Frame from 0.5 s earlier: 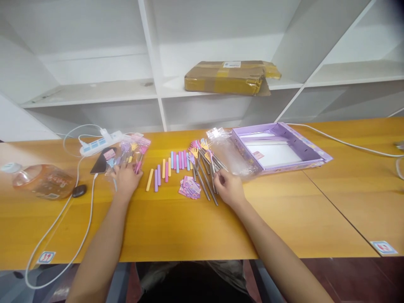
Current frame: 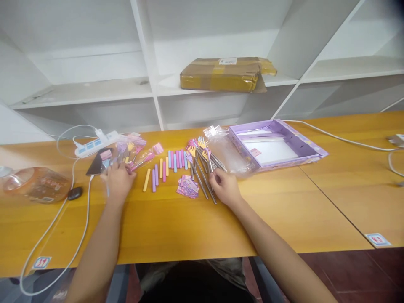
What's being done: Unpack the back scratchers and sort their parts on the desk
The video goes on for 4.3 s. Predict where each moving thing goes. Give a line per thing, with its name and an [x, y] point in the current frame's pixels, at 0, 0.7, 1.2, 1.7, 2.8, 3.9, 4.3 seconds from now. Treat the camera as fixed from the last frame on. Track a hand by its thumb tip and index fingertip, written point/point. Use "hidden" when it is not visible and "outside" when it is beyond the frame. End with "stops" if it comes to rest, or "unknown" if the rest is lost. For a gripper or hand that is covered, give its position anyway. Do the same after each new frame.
pink hand-shaped back scratcher: [143, 160] [195, 182] [171, 210] [166, 212] [163, 205] [178, 191] [170, 182]
pink handle grip: [131, 169] [172, 195] [151, 234] [149, 233] [150, 229] [174, 201] [169, 196]
clear plastic wrapper: [145, 158] [195, 182] [170, 211] [167, 214] [161, 209] [228, 131] [229, 151]
small pink label card: [157, 149] [216, 170] [193, 187] [193, 190] [190, 182] hidden hidden
left hand: [132, 170]/[129, 167] [174, 196]/[167, 198] [186, 208]/[190, 190] [184, 207]/[189, 189] [177, 196]/[180, 187] [182, 207]/[182, 212] [180, 204]/[170, 203]
right hand: [211, 175]/[216, 183] [208, 169]/[210, 166] [196, 181]/[195, 181] [198, 187]/[196, 190] [199, 178]/[198, 178] [228, 126]/[229, 130] [228, 137]/[230, 129]

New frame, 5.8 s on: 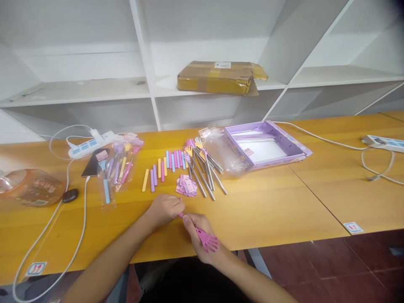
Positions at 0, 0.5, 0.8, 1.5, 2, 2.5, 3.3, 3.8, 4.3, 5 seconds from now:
pink hand-shaped back scratcher: [198, 231] [203, 246] [202, 240] [198, 254] [203, 267] [213, 261] [211, 265] [213, 273] [220, 252] [195, 190]
pink handle grip: [180, 215] [183, 221] [185, 218] [185, 222] [185, 225] [175, 211] [179, 214] [181, 216] [139, 174] [145, 173]
left hand: [182, 203]/[175, 214] [184, 204]/[176, 216] [189, 210]/[182, 218] [189, 211]/[179, 220] [191, 210]/[182, 219] [179, 198]/[171, 208] [183, 205]/[179, 212] [185, 203]/[178, 209] [142, 170]/[139, 170] [149, 172]/[149, 169]
right hand: [182, 216]/[194, 231] [186, 227]/[197, 243] [189, 220]/[188, 224] [171, 233]/[190, 243] [179, 245]/[200, 259] [183, 246]/[183, 242] [181, 233]/[189, 246] [186, 251]/[197, 259] outside/[223, 289] [195, 198]/[196, 203]

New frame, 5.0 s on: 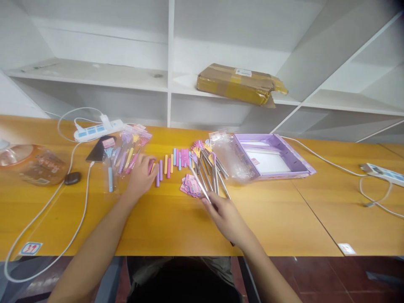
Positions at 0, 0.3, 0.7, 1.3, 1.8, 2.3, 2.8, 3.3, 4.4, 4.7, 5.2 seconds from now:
pink hand-shaped back scratcher: [203, 190] [181, 194] [176, 186] [196, 177] [207, 167] hidden hidden hidden hidden hidden hidden
pink hand-shaped back scratcher: hidden hidden hidden hidden [138, 149] [142, 153] [195, 174] [175, 195] [167, 193] [176, 198] [198, 188]
pink handle grip: hidden hidden hidden hidden hidden [138, 161] [173, 183] [153, 212] [151, 211] [155, 215] [183, 198]
clear plastic wrapper: hidden hidden hidden hidden [140, 147] [144, 151] [198, 173] [177, 193] [168, 191] [179, 196] [219, 172]
small pink label card: hidden hidden hidden hidden hidden [149, 138] [217, 163] [196, 178] [200, 181] hidden hidden
left hand: [158, 166]/[158, 162] [164, 166]/[167, 173] [156, 161]/[165, 161] [171, 172]/[184, 175] [147, 161]/[145, 160] [140, 163]/[136, 157] [175, 185]/[182, 175] [183, 194]/[186, 179] [180, 184]/[178, 173] [187, 193]/[185, 188] [186, 207]/[186, 206]
right hand: [203, 198]/[202, 203] [190, 211]/[191, 217] [198, 208]/[204, 219] [203, 180]/[201, 189] [211, 174]/[213, 170] [212, 175]/[209, 173] [214, 167]/[218, 162] [204, 176]/[199, 184] [205, 177]/[203, 180] [196, 185]/[193, 181] [228, 164]/[224, 168]

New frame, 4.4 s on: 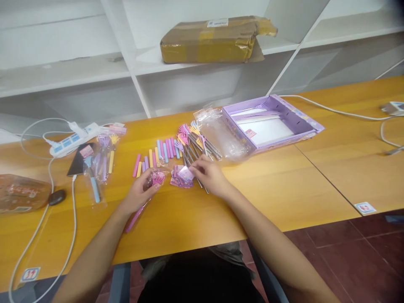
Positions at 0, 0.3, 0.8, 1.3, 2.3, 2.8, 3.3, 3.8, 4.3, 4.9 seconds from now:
pink hand-shaped back scratcher: [148, 196] [157, 200] [181, 182] [190, 168] [207, 210] [206, 217] [197, 231] [193, 242] [206, 256] [209, 150]
pink handle grip: [134, 220] [139, 223] [169, 196] [173, 185] [179, 207] [182, 213] [164, 216] hidden hidden hidden
clear plastic wrapper: [148, 194] [159, 198] [193, 163] [264, 75] hidden hidden hidden hidden hidden hidden
left hand: [161, 183]/[161, 169] [171, 191]/[170, 185] [171, 207]/[175, 203] [169, 196]/[170, 201] [174, 211]/[170, 217] [174, 208]/[176, 203] [176, 208]/[178, 214] [172, 212]/[168, 220] [137, 194]/[139, 198] [128, 167]/[120, 157]
right hand: [191, 167]/[190, 171] [179, 180]/[176, 176] [199, 152]/[200, 156] [255, 78]/[253, 91] [182, 215]/[192, 224] [186, 208]/[197, 230] [175, 221]/[184, 239] [174, 229]/[187, 246] [198, 248]/[209, 271] [197, 136]/[204, 145]

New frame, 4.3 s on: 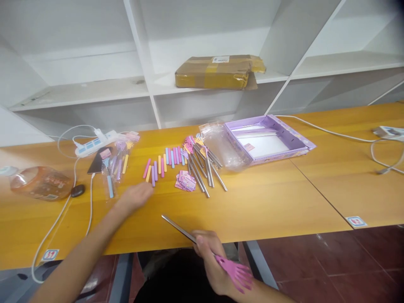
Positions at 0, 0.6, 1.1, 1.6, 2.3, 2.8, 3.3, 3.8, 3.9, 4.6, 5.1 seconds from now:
pink hand-shaped back scratcher: [205, 247] [211, 159] [212, 165] [216, 174] stops
yellow hand-shaped back scratcher: [128, 151] [128, 151] [128, 151] [131, 156] [156, 152] [173, 195] [169, 195] [170, 199] [172, 200] [161, 205] [162, 199]
yellow handle grip: [125, 164] hidden hidden [130, 165] [150, 165] [155, 213] [148, 214] [150, 213] [151, 212] [144, 216] [151, 218]
clear plastic wrapper: hidden [126, 151] [126, 151] [131, 155] [157, 151] [174, 194] [169, 195] [170, 199] [172, 200] [161, 205] [161, 201]
small pink label card: hidden hidden [130, 138] [134, 140] [164, 133] [199, 170] [189, 176] [191, 181] [192, 183] [196, 177] hidden
left hand: [148, 191]/[149, 196] [140, 168]/[134, 159] [133, 166]/[132, 158] [132, 166]/[126, 163] [148, 172]/[145, 175] [177, 204]/[181, 186] [174, 207]/[182, 192] [171, 209]/[184, 191] [173, 207]/[184, 189] [167, 210]/[183, 198] [172, 201]/[178, 200]
right hand: [198, 233]/[207, 256] [202, 146]/[207, 154] [194, 148]/[199, 151] [217, 161]/[224, 173] [203, 168]/[205, 166] [194, 171]/[195, 174] [202, 174]/[194, 177] [195, 177]/[192, 176] [192, 180]/[191, 180] [197, 176]/[200, 177] [190, 187]/[189, 178]

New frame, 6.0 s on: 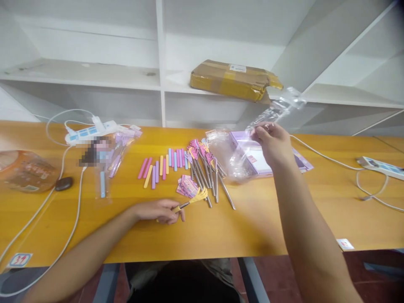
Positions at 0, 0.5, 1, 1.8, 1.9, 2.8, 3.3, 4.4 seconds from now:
yellow hand-shaped back scratcher: [189, 202] [181, 182] [203, 228] [196, 239] [196, 238] [222, 175] [212, 169] hidden
yellow handle grip: [176, 210] [170, 193] hidden hidden hidden [133, 162] hidden [144, 162]
clear plastic wrapper: [265, 125] [227, 151] hidden hidden hidden hidden hidden hidden
wrapped purple back scratcher: [119, 157] [119, 157] [119, 157] [119, 157] [119, 157] [119, 157] [118, 150] [176, 193]
left hand: [179, 217]/[182, 221] [178, 199]/[172, 203] [183, 213]/[190, 208] [184, 206]/[179, 215] [183, 204]/[177, 214] [140, 166]/[132, 155] [125, 162]/[119, 156] [177, 202]/[186, 182]
right hand: [252, 129]/[252, 131] [228, 146]/[227, 139] [186, 218]/[187, 233] [182, 220]/[187, 241] [184, 217]/[188, 240] [216, 164]/[228, 176] [208, 168]/[211, 171] [202, 183]/[202, 182]

